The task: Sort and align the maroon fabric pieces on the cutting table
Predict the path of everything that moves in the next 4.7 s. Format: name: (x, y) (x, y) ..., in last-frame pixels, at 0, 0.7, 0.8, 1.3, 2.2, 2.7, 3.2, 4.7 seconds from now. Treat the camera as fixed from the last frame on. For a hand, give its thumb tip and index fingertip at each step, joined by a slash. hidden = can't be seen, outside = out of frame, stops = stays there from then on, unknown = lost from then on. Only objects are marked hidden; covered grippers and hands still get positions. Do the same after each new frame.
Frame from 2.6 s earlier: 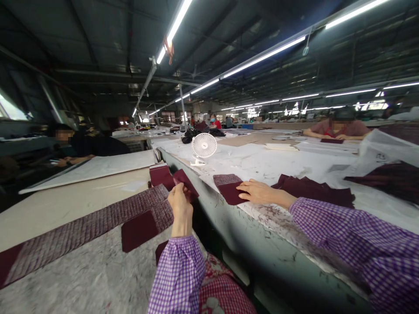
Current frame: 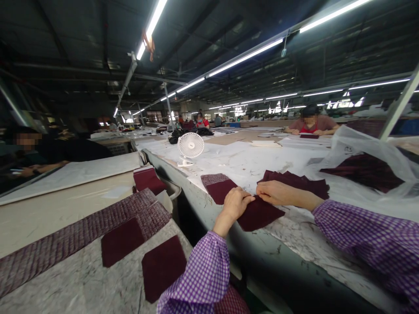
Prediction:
maroon fabric piece: (260, 214) (261, 216) (261, 216) (258, 217) (257, 217) (262, 214) (291, 186) (283, 188)
maroon fabric piece: (219, 187) (219, 187) (219, 187) (219, 187) (219, 187) (219, 187) (220, 186) (210, 188)
left hand: (253, 198)/(253, 198) (244, 198)/(249, 202) (243, 198)/(248, 201) (234, 200)/(237, 203) (227, 201)/(231, 205) (229, 201)/(229, 200) (223, 195)/(227, 197) (206, 186)/(210, 186)
right hand: (261, 195)/(262, 200) (263, 196)/(255, 198) (259, 198)/(252, 200) (260, 201)/(245, 201) (253, 199)/(234, 201) (255, 197)/(247, 193) (285, 179)/(281, 176) (225, 181)/(208, 192)

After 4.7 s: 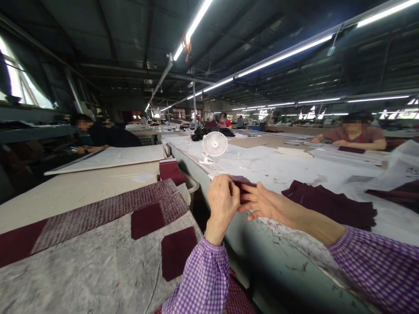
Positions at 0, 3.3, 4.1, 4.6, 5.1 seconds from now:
maroon fabric piece: (242, 187) (277, 225) (277, 225) (285, 211) (310, 204)
left hand: (232, 185)/(236, 186) (248, 203)/(251, 205) (242, 202)/(246, 205) (243, 205)/(247, 200) (233, 190)/(237, 189)

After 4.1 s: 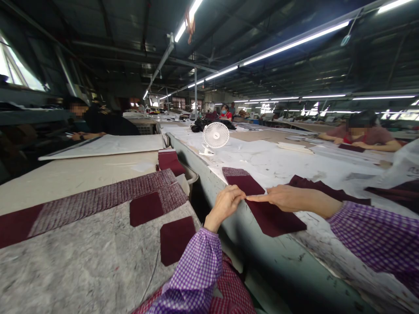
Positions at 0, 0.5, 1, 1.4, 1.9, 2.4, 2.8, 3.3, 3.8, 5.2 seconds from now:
maroon fabric piece: (276, 218) (284, 205) (310, 199) (331, 194) stops
maroon fabric piece: (243, 180) (243, 180) (245, 179) (243, 178) (243, 176) (211, 183) (243, 182) (276, 212) (280, 218) (284, 221)
left hand: (243, 194)/(246, 198) (243, 197)/(247, 193) (234, 182)/(238, 182) (252, 189)/(245, 183) (234, 177)/(236, 179) (203, 174)/(204, 176) (227, 178)/(226, 167) (275, 200)/(274, 199) (277, 188)/(273, 191) (273, 199)/(275, 204)
right hand: (277, 199)/(249, 198) (287, 190)/(280, 187) unknown

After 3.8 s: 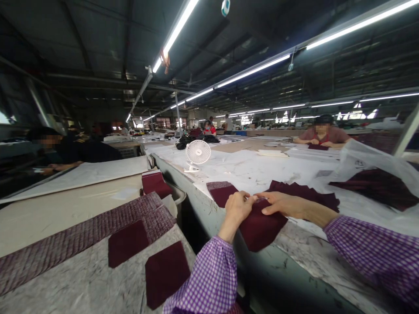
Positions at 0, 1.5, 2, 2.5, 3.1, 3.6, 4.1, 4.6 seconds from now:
maroon fabric piece: (262, 226) (267, 228) (264, 227) (262, 228) (261, 228) (260, 227) (292, 200) (295, 200)
left hand: (255, 196)/(253, 199) (255, 207)/(258, 211) (246, 208)/(249, 209) (240, 209)/(243, 213) (232, 210)/(235, 212) (231, 208)/(231, 203) (225, 206)/(230, 206) (229, 202)/(230, 203)
right hand: (263, 212)/(249, 198) (270, 207)/(265, 209) (263, 207)/(256, 211) (262, 210)/(247, 210) (258, 209)/(240, 211) (253, 211)/(239, 207) (286, 189)/(284, 187) (277, 185)/(272, 181)

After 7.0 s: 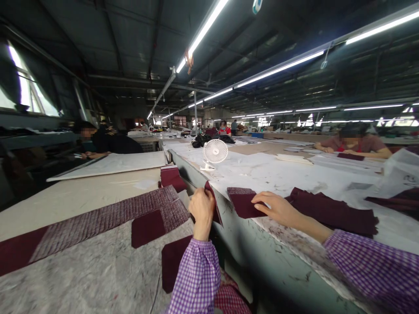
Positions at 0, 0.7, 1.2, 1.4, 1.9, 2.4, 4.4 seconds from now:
maroon fabric piece: (213, 201) (269, 225) (281, 236) (285, 239) stops
left hand: (207, 192)/(208, 196) (278, 222)/(277, 232) (265, 204)/(264, 205) (273, 211)/(275, 210) (275, 213)/(280, 214) (272, 210)/(276, 212) (259, 213)/(264, 216)
right hand: (254, 205)/(251, 205) (267, 206)/(261, 197) (288, 216)/(279, 208) (296, 221)/(286, 211) (288, 211)/(285, 215) (288, 211)/(287, 216) unknown

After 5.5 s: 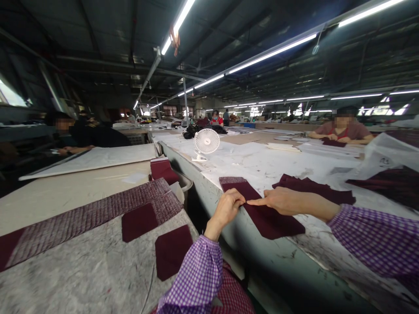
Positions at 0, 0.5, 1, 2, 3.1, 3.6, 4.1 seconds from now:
maroon fabric piece: (274, 220) (283, 215) (293, 209) (324, 189) stops
maroon fabric piece: (239, 186) (239, 186) (244, 187) (224, 186) (239, 175) (234, 179) (289, 150)
left hand: (241, 200)/(245, 204) (243, 205)/(246, 202) (240, 195)/(243, 198) (210, 183)/(206, 186) (239, 197)/(241, 201) (236, 192)/(237, 186) (238, 192)/(236, 193)
right hand: (272, 201)/(250, 204) (273, 199)/(271, 200) unknown

